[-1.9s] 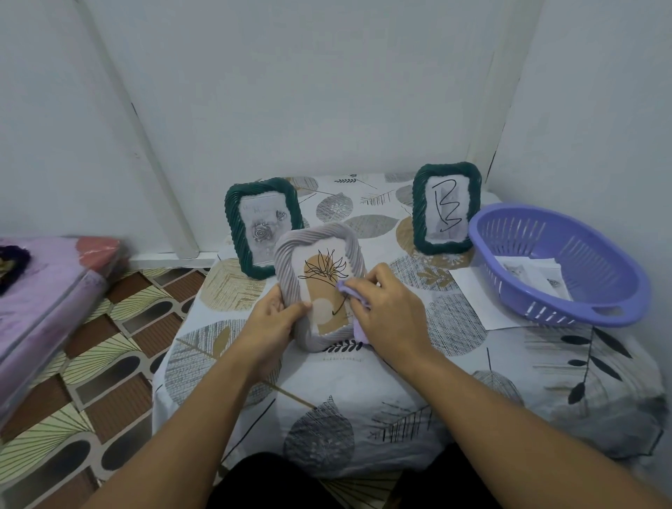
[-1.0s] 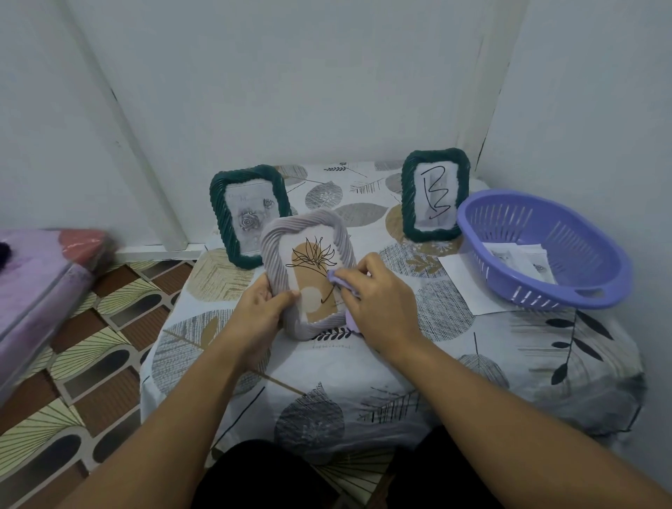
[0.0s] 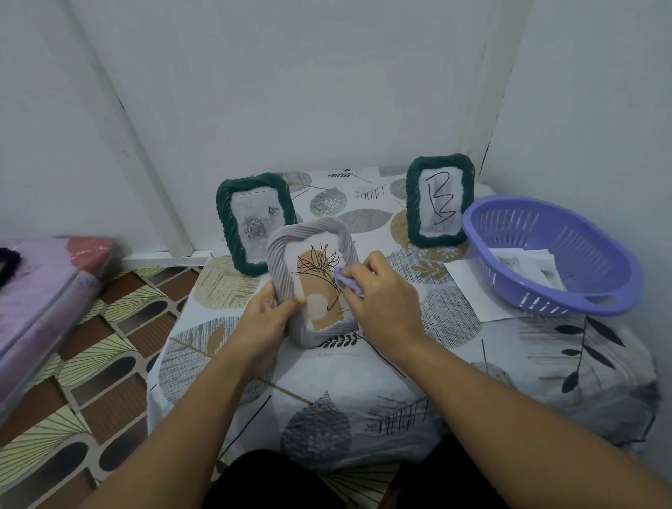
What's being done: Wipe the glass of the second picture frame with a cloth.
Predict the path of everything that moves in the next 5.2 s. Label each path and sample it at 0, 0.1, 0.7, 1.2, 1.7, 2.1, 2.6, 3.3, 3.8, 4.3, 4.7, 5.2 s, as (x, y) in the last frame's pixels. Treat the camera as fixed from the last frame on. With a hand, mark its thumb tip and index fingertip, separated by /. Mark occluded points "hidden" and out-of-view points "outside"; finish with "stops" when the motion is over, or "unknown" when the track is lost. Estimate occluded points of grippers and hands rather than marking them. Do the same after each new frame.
gray picture frame: (314, 282) (313, 282) (316, 283) (316, 283) (315, 284) (315, 283) (315, 283) (315, 283) (316, 282) (313, 283) (314, 283) (283, 266)
lilac cleaning cloth: (348, 281) (346, 278) (352, 284) (349, 285) (349, 293) (350, 302) (338, 315) (338, 313) (349, 271) (347, 274) (361, 301) (365, 277)
left hand: (303, 302)/(306, 282) (303, 302)/(307, 282) (303, 302)/(305, 283) (303, 302)/(306, 283) (302, 303)/(305, 284) (302, 304)/(304, 284) (302, 304)/(305, 285) (302, 303)/(306, 284) (303, 300)/(307, 281) (303, 301)/(306, 282) (301, 303)/(305, 284) (267, 287)/(268, 267)
right hand: (346, 284)/(350, 280) (345, 286)/(350, 281) (349, 284)/(358, 285) (344, 288)/(352, 284) (343, 292)/(350, 291) (345, 302)/(349, 301) (334, 316)/(339, 315) (332, 310)/(337, 309) (340, 270)/(346, 271) (340, 272)/(348, 274) (358, 272)/(362, 282) (384, 240)/(378, 254)

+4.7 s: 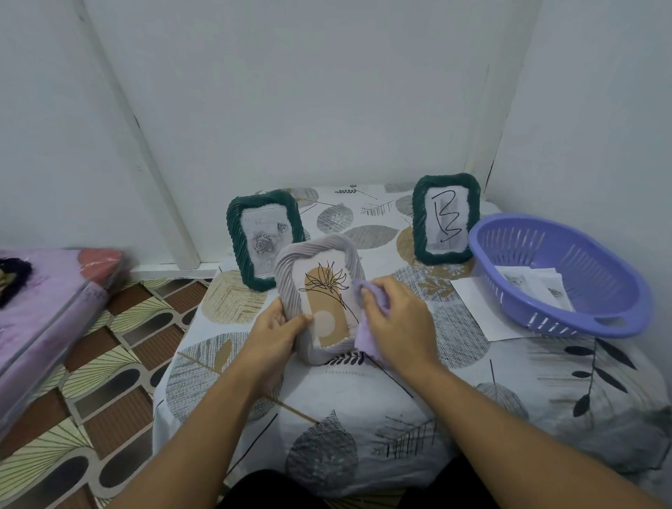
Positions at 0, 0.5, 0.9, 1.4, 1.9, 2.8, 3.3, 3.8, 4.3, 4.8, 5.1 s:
gray picture frame: (321, 299) (291, 282) (300, 276) (331, 246) (360, 229) (357, 228) (362, 222) (361, 215) stops
lilac cleaning cloth: (369, 318) (372, 293) (379, 304) (397, 298) stops
green picture frame with scribbled glass: (446, 219) (446, 219) (446, 219) (446, 219) (446, 219) (446, 219) (446, 219) (444, 218) (441, 217) (433, 191) (411, 207)
left hand: (309, 319)/(312, 300) (275, 303)/(277, 283) (283, 297)/(287, 276) (310, 260)/(316, 242) (342, 236)/(344, 234) (344, 232)/(345, 232) (352, 212)/(339, 201) (424, 199)/(416, 192) (420, 217)/(418, 207) (410, 181)/(408, 170) (380, 199)/(380, 187)
right hand: (366, 290)/(369, 299) (391, 257)/(385, 271) (395, 273)/(395, 272) (371, 217)/(349, 248) (404, 200)/(373, 217) (400, 194)/(372, 224) (404, 219)/(398, 220) (477, 199)/(488, 183) (476, 212)/(474, 207) (470, 187)/(464, 172) (464, 170)/(437, 187)

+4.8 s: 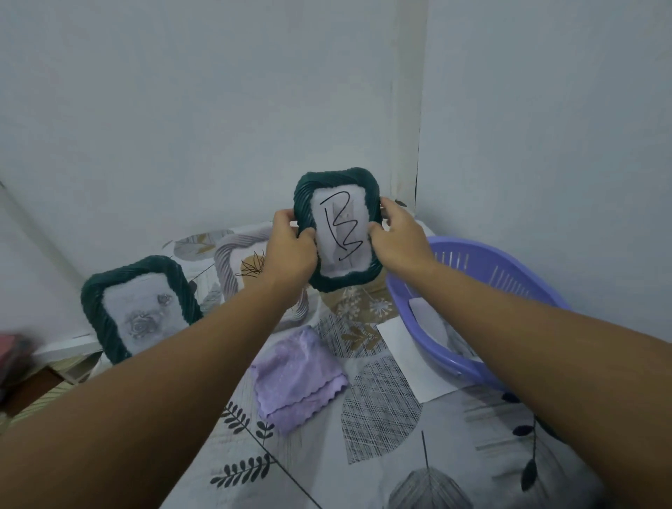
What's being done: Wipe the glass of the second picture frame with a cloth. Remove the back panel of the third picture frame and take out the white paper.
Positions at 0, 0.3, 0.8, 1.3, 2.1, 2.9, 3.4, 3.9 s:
green picture frame with scribbled glass: (339, 229) (310, 255) (258, 331) (240, 371) (172, 418) (225, 427) (236, 433) (236, 434)
brown cardboard back panel: hidden hidden hidden hidden (156, 423) (212, 433) (224, 437) (225, 438)
left hand: (304, 226)/(301, 212) (262, 257)/(263, 241) (192, 344)/(196, 319) (166, 378)/(155, 347) (98, 382)/(116, 384) (147, 404)/(161, 389) (162, 401)/(169, 399) (170, 400)/(168, 399)
right hand: (373, 222)/(366, 205) (351, 212)/(333, 230) (295, 288)/(270, 305) (272, 323)/(253, 340) (143, 416)/(149, 380) (265, 380)/(272, 389) (245, 364)/(249, 367) (231, 372)/(253, 377)

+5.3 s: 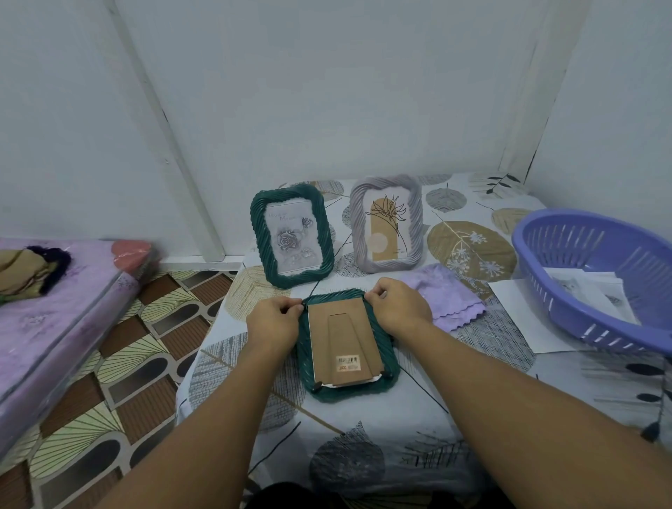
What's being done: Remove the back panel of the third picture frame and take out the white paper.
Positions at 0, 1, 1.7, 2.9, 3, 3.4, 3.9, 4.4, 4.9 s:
left hand: (296, 304)/(299, 300) (306, 331)/(297, 344) (320, 378)/(318, 376) (318, 380)/(328, 382) (320, 383)/(328, 383) (320, 381)/(328, 381) (320, 382)/(328, 380) (311, 330)/(303, 324) (311, 331)/(309, 328)
right hand: (370, 289)/(375, 304) (377, 310)/(383, 310) (378, 362)/(381, 358) (389, 367)/(379, 363) (389, 369)/(379, 364) (390, 370)/(377, 367) (387, 361)/(378, 365) (349, 310)/(359, 307) (322, 336)/(352, 308)

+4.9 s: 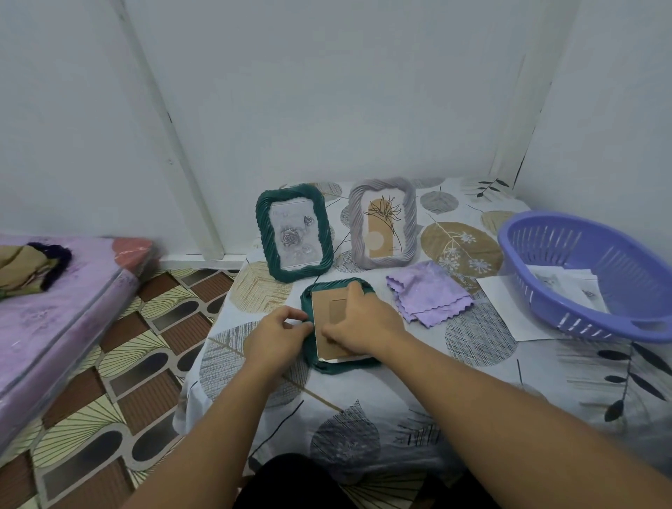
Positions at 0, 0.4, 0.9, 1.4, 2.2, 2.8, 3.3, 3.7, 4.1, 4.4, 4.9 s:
brown cardboard back panel: (338, 322) (340, 316) (339, 315) (337, 313) (385, 298) (416, 307) (406, 320) (433, 311) stops
white paper sheet: hidden hidden hidden (355, 333) (355, 333) (355, 333) (355, 333) (348, 327) (341, 326) (340, 326) (336, 310)
left hand: (313, 320)/(311, 317) (317, 302)/(315, 315) (323, 315)/(318, 324) (317, 309)/(312, 316) (299, 318)/(299, 322) (293, 325)/(292, 326) (293, 321)/(290, 323) (328, 330)/(297, 332) (338, 331)/(302, 324) (333, 332)/(302, 327) (319, 301)/(307, 316)
right hand: (323, 325)/(350, 299) (317, 311)/(351, 292) (320, 313)/(350, 294) (352, 295)/(362, 287) (402, 291)/(400, 290) (433, 293)/(429, 293) (420, 297)/(424, 296) (346, 317)/(363, 312) (346, 330)/(362, 314) (343, 333)/(357, 314) (347, 312)/(365, 307)

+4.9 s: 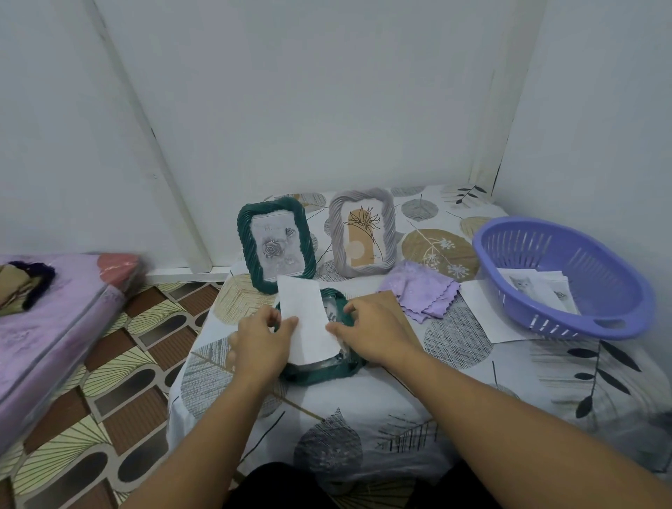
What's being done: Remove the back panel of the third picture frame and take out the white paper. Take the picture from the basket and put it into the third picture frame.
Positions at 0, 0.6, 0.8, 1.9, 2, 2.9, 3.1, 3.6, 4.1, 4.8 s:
white paper sheet: (308, 320) (361, 287) (395, 280) (495, 299) (495, 299) (488, 322) stops
purple plastic basket: (563, 278) (563, 278) (563, 278) (578, 270) (574, 272) (555, 278) stops
paper picture with gray sketch: (531, 289) (531, 289) (531, 289) (531, 289) (531, 289) (531, 289) (523, 289) (522, 286) (524, 259) (424, 242)
left hand: (299, 311)/(289, 327) (334, 290)/(335, 301) (364, 281)/(363, 295) (477, 302)/(475, 308) (481, 302)/(481, 309) (493, 266)/(486, 278) (494, 270)/(484, 278) (494, 269)/(480, 276) (498, 259)/(477, 258) (411, 238)/(412, 239)
right hand: (328, 321)/(346, 316) (371, 277)/(368, 289) (428, 258)/(428, 269) (540, 295)/(552, 305) (536, 297)/(543, 307) (549, 275)/(546, 276) (543, 298)/(551, 289) (556, 307)/(555, 294) (553, 262)/(554, 271) (446, 238)/(447, 247)

